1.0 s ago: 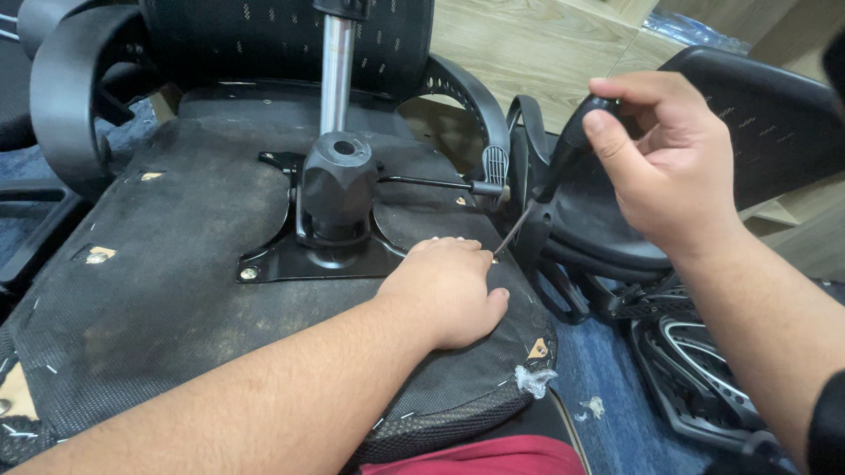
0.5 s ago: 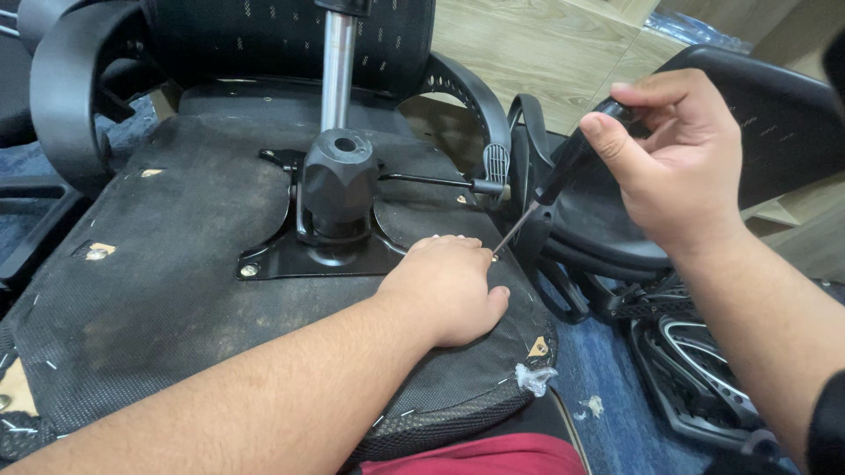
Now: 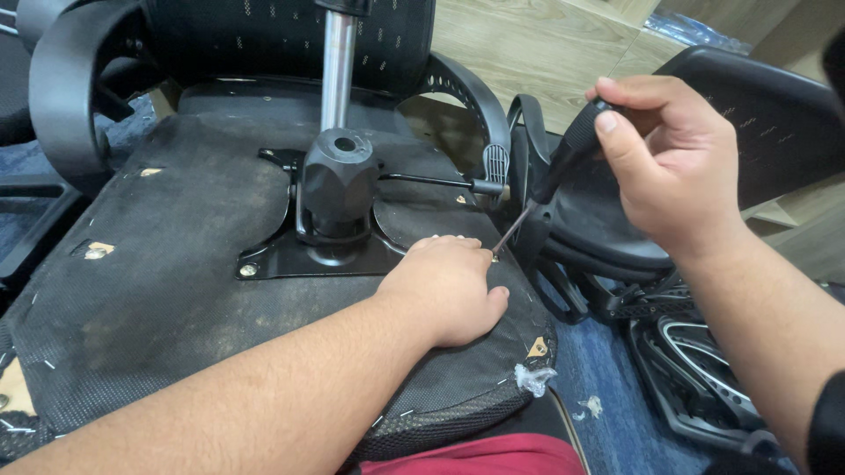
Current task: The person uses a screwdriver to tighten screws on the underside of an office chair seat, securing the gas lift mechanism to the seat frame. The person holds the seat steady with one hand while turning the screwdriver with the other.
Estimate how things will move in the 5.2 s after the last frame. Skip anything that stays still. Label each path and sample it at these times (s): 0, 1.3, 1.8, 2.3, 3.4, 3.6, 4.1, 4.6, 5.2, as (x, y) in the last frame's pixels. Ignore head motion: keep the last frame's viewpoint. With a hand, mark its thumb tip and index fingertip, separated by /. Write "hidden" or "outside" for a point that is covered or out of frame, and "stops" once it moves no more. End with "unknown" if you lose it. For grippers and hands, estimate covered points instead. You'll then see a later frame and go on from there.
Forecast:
black-handled screwdriver: (557, 169) (553, 172) (573, 189) (567, 189) (563, 187) (563, 189) (576, 193) (589, 157) (543, 185)
right hand: (606, 129)/(610, 99) (578, 125)/(586, 95) (596, 128)/(605, 139) (615, 134)/(587, 128) (580, 131)/(599, 132) (581, 127)/(606, 135) (592, 113)/(629, 156) (623, 102)/(642, 109) (594, 133)/(594, 139)

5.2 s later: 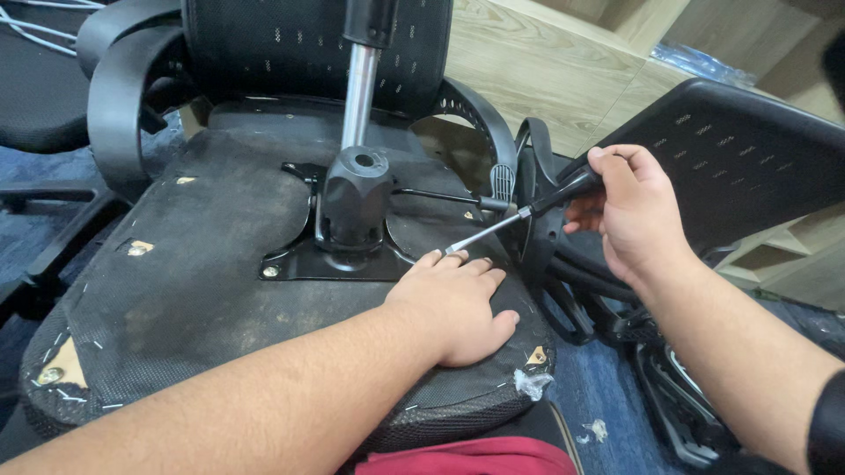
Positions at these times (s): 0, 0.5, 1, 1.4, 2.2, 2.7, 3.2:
black-handled screwdriver: (547, 202) (542, 207) (504, 194) (400, 134) (187, 143) (87, 147) (76, 144)
left hand: (512, 317)/(495, 269) (493, 335)/(472, 312) (516, 233)/(500, 175) (419, 180)/(403, 112) unknown
right hand: (596, 154)/(596, 160) (589, 159)/(592, 161) (565, 177)/(574, 109) (482, 253)/(468, 185) (449, 311)/(425, 272) (447, 317)/(425, 278) (447, 316)/(424, 279)

